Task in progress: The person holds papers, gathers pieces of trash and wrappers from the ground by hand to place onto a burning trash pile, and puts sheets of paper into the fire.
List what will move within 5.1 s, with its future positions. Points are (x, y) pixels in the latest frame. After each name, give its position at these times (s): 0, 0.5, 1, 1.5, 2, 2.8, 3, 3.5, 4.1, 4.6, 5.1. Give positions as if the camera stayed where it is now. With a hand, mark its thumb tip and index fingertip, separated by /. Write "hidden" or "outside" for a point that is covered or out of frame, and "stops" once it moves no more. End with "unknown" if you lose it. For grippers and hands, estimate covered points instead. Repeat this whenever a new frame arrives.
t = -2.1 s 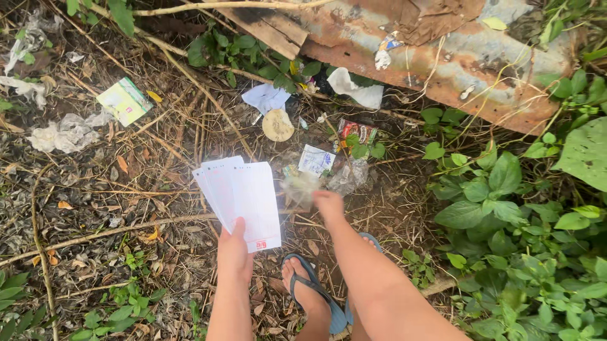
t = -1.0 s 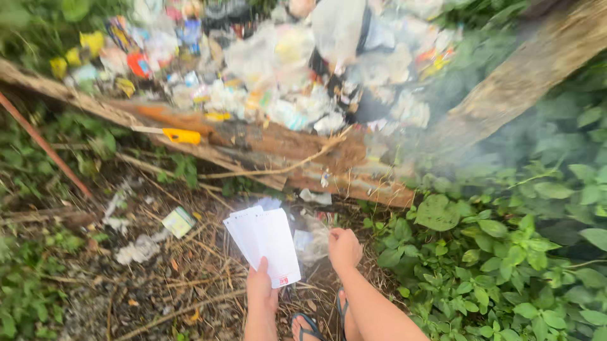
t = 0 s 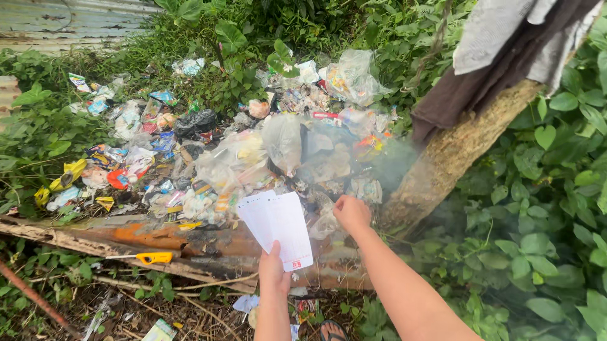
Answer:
stack of white lottery slips: (269, 227) (272, 207) (262, 211) (267, 205) (288, 188) (290, 171) (291, 171) (292, 174) (295, 177) (290, 179) (286, 182)
crumpled clear plastic wrapper: (324, 219) (328, 121) (343, 126) hidden hidden hidden hidden hidden hidden hidden hidden
single white lottery slip: hidden hidden hidden (291, 205) (347, 154) (326, 149) (327, 152) (330, 149) (328, 147) stops
left hand: (275, 243)/(278, 234) (281, 222)/(281, 215) (270, 226)/(271, 220) (276, 222)/(275, 213) (292, 201)/(295, 196) (296, 182)/(298, 179) (297, 182)/(299, 179) (298, 185)/(297, 181) (299, 188)/(301, 186) (295, 192)/(296, 188) (292, 195)/(293, 191)
right hand: (336, 209)/(337, 208) (334, 126)/(340, 120) (301, 208)/(297, 214) (303, 227)/(305, 226) (348, 168)/(352, 163) (338, 152)/(339, 149) (337, 151)/(336, 148) (340, 146)/(340, 141) (336, 150)/(335, 147) (327, 160)/(325, 147) (328, 166)/(328, 148)

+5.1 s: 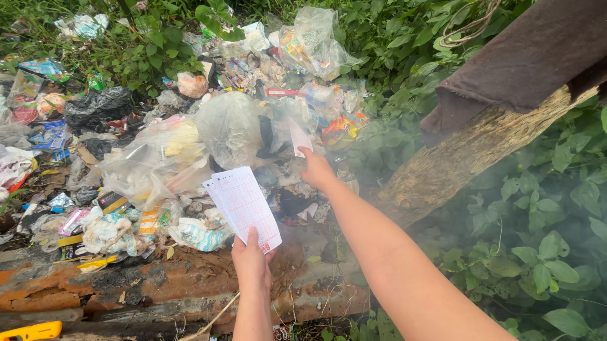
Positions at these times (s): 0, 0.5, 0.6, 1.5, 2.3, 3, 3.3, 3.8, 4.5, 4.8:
stack of white lottery slips: (243, 208) (223, 225) (217, 231) (194, 227) (240, 196) (257, 192) (256, 194) (255, 192) (233, 172) (219, 174)
single white lottery slip: hidden hidden hidden (225, 214) (332, 137) (321, 122) (319, 124) (320, 128) (309, 132) (299, 136)
left hand: (252, 229)/(254, 220) (234, 248)/(236, 235) (227, 254)/(230, 240) (201, 256)/(212, 238) (240, 216)/(252, 207) (258, 210)/(269, 203) (258, 212)/(268, 205) (257, 210)/(267, 203) (239, 192)/(245, 183) (226, 196)/(233, 186)
right hand: (302, 173)/(302, 148) (282, 222)/(281, 220) (271, 241)/(270, 237) (251, 241)/(257, 236) (344, 149)/(345, 148) (334, 131)/(333, 131) (332, 130)/(331, 132) (330, 134)/(332, 133) (319, 133)/(319, 131) (309, 133)/(308, 133)

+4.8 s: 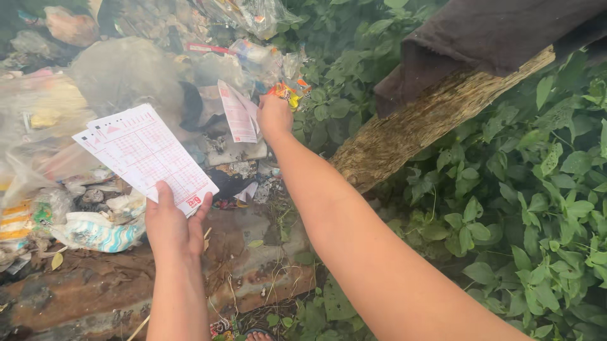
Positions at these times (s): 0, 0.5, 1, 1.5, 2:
stack of white lottery slips: (147, 157) (152, 156) (156, 159) (152, 162) (140, 171)
single white lottery slip: (250, 110) (259, 102) (260, 95) (263, 80) (225, 141)
left hand: (158, 183)/(167, 170) (161, 182)/(170, 170) (164, 183)/(173, 171) (161, 187)/(170, 175) (149, 197)/(159, 184)
right hand: (262, 107)/(261, 107) (276, 105)/(277, 102) (279, 100)/(279, 100) (284, 92)/(287, 94) (246, 150)/(246, 153)

